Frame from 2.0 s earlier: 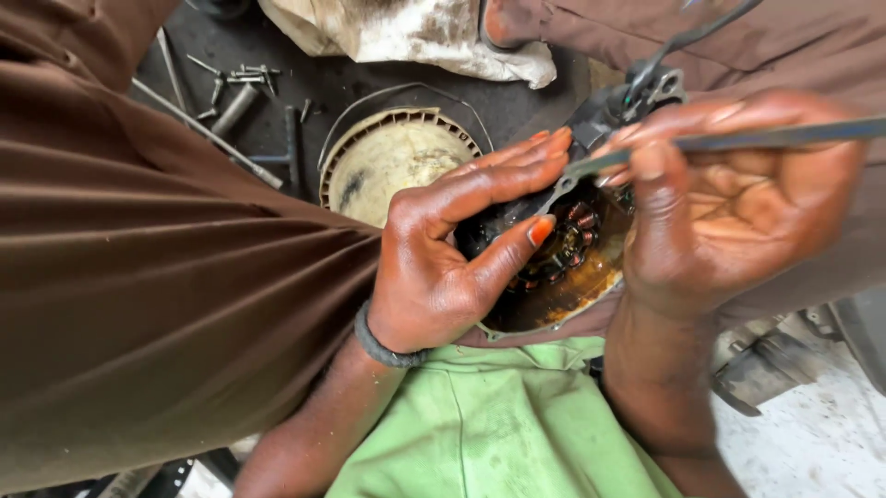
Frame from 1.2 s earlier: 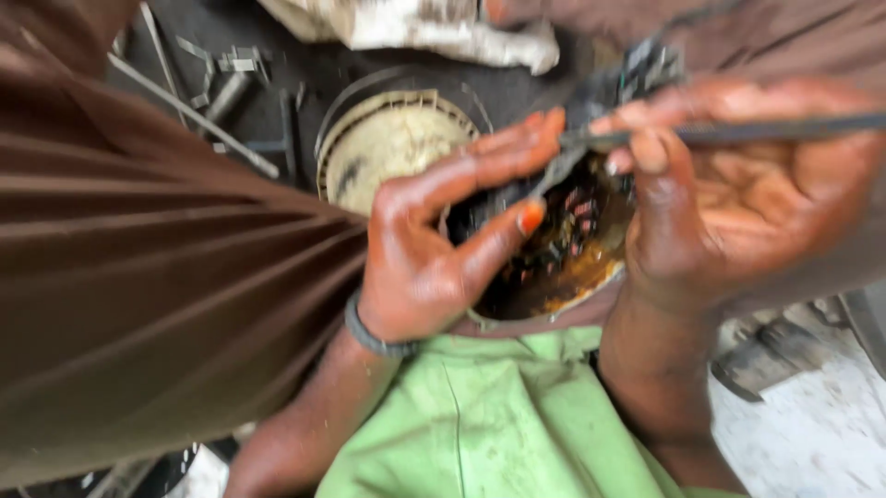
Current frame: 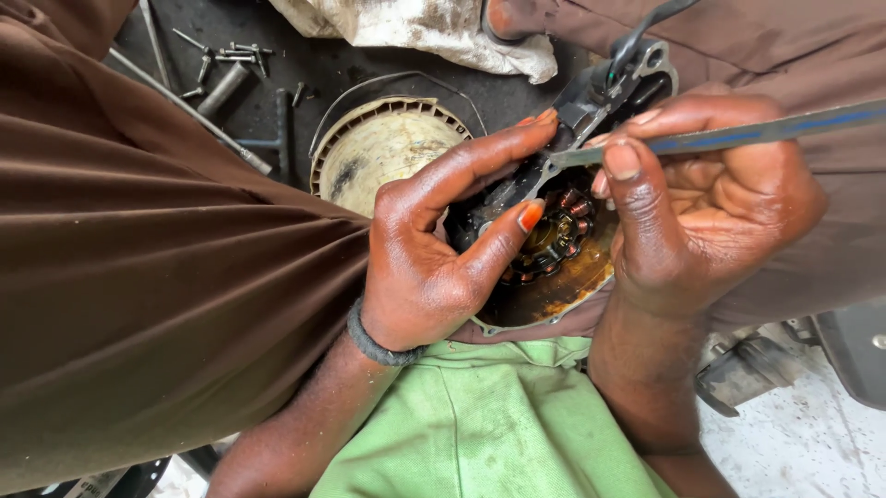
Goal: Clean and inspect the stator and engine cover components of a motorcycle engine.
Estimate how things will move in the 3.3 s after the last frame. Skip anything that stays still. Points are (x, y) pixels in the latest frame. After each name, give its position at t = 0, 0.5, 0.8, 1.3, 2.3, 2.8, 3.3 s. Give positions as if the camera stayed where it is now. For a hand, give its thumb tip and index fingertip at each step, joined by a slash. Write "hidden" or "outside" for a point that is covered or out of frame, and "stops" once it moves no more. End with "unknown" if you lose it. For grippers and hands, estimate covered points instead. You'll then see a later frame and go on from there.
blue-striped hacksaw blade: (727, 137) (723, 118) (730, 111) (730, 114) (723, 120) (725, 135) (703, 139)
left hand: (531, 211)/(537, 140) (526, 208)/(538, 154) (523, 209)/(533, 156) (515, 214)/(527, 157) (513, 217)/(525, 162) stops
right hand: (628, 131)/(670, 121) (580, 132)/(608, 132) (591, 127)/(616, 123) (610, 130)/(637, 117) (598, 133)/(624, 123) (608, 124)/(641, 113) (556, 153)/(591, 150)

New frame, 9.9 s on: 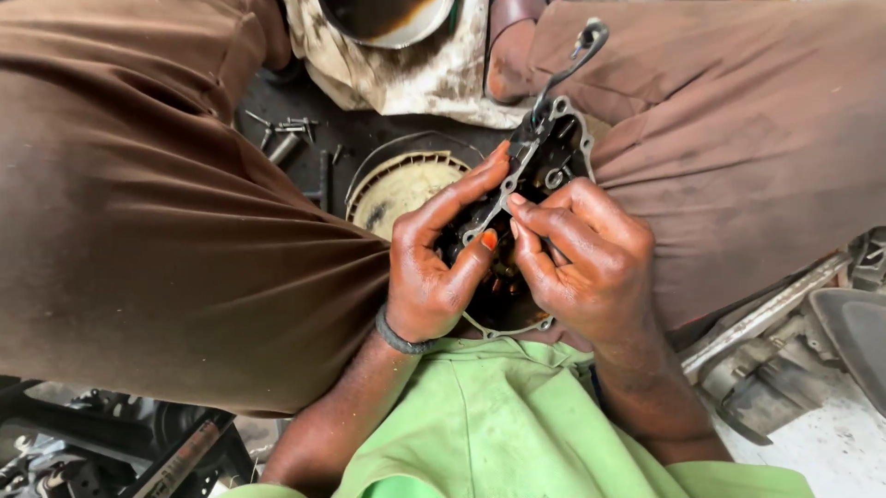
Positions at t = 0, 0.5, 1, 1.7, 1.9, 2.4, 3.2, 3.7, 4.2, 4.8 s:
engine cover with copper stator: (526, 228) (518, 228) (508, 224) (505, 246) (509, 245) (510, 244) (510, 244) (513, 232) (517, 230) (516, 249)
blue-striped hacksaw blade: hidden hidden hidden (523, 225) hidden hidden hidden hidden hidden (510, 242)
left hand: (481, 240)/(499, 167) (473, 243)/(492, 176) (465, 242)/(481, 174) (463, 257)/(485, 198) (465, 262)/(488, 199) (473, 264)/(491, 202) (467, 264)/(493, 204) (467, 266)/(491, 194) (469, 265)/(497, 201) (472, 252)/(505, 204)
right hand: (521, 221)/(519, 205) (519, 223)/(507, 198) (516, 204)/(501, 186) (524, 220)/(522, 224) (514, 233)/(512, 231) (510, 230)/(513, 229) (512, 229)/(511, 222) (516, 235)/(523, 230) (505, 235)/(509, 231) (518, 256)/(515, 241)

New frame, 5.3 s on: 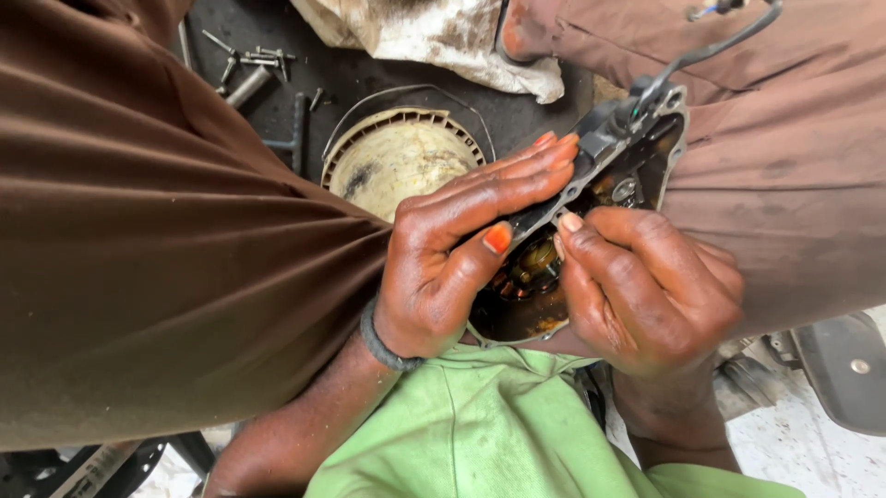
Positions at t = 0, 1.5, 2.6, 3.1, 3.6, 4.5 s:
blue-striped hacksaw blade: (562, 221) (561, 218) (764, 222) (759, 153) (754, 142) (772, 163)
left hand: (509, 231)/(554, 180) (527, 225)/(557, 173) (510, 234)/(558, 173) (518, 239)/(566, 175) (501, 235)/(556, 168) (501, 240)/(561, 171)
right hand: (561, 222)/(569, 227) (580, 229)/(595, 235) (636, 178)/(632, 155) (631, 157)/(667, 151) (613, 159)/(638, 155) (637, 159)/(711, 157)

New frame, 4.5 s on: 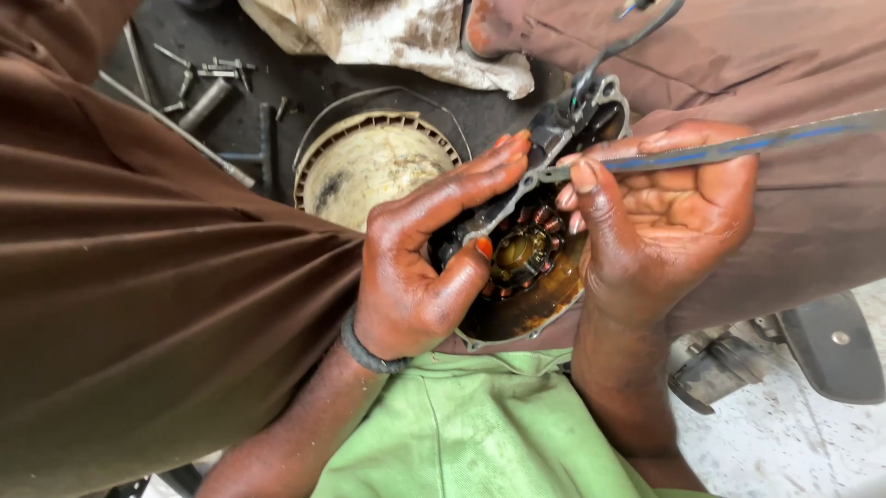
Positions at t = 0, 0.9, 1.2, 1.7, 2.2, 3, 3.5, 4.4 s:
engine cover with copper stator: (530, 228) (541, 227) (542, 230) (569, 252) (579, 259) (557, 238) (556, 234) (562, 232)
blue-striped hacksaw blade: (720, 151) (735, 149) (738, 155) (857, 196) outside (843, 128) (825, 136) (810, 159)
left hand: (464, 253)/(514, 178) (471, 256)/(520, 175) (473, 256)/(520, 174) (515, 246)/(539, 193) (592, 227)/(564, 58) (557, 150)/(574, 97) (559, 162)/(568, 115) (565, 163)/(576, 115)
right hand: (590, 157)/(661, 150) (591, 150)/(663, 148) (596, 151)/(671, 135) (725, 154)/(789, 166) (747, 151)/(773, 134) (653, 145)/(696, 131) (671, 149)/(722, 121) (681, 151)/(723, 149)

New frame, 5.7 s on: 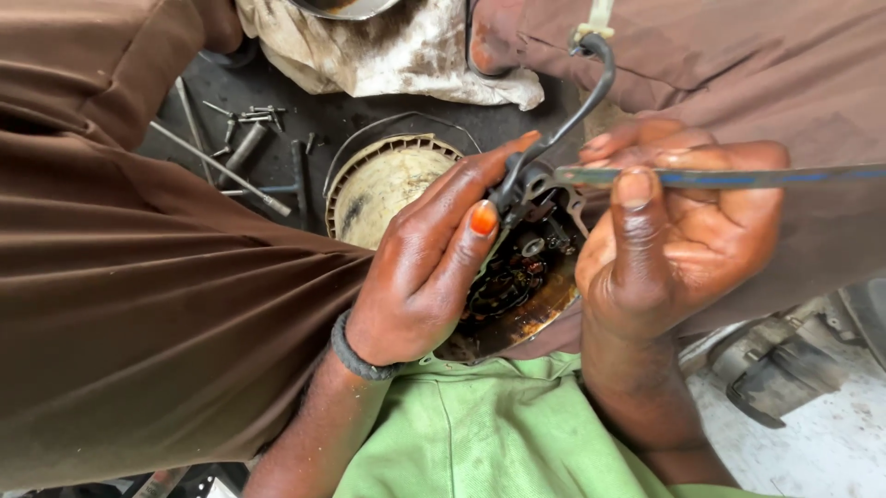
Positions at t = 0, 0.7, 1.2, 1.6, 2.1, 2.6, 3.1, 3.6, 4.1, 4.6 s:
engine cover with copper stator: (509, 263) (513, 262) (511, 263) (517, 267) (517, 266) (493, 258) (510, 212) (521, 168) (520, 189) (523, 178)
blue-striped hacksaw blade: (727, 178) (717, 179) (767, 191) (834, 199) (781, 396) (773, 444) outside (655, 445) (694, 404) (738, 359)
left hand: (497, 209)/(517, 154) (501, 211)/(519, 156) (528, 238)/(517, 155) (530, 217)/(512, 127) (512, 191)/(521, 135) (497, 175)/(501, 131) (444, 90)/(481, 50) (411, 57)/(443, 70) (413, 70)/(443, 47) (418, 73)/(451, 83)
right hand: (640, 173)/(677, 175) (605, 176)/(655, 171) (689, 164)/(726, 167) (820, 213)/(776, 179) (712, 324)/(741, 317) (682, 378)/(723, 353) outside (619, 409)/(608, 357) (542, 435)/(535, 402) (655, 349)/(652, 309)

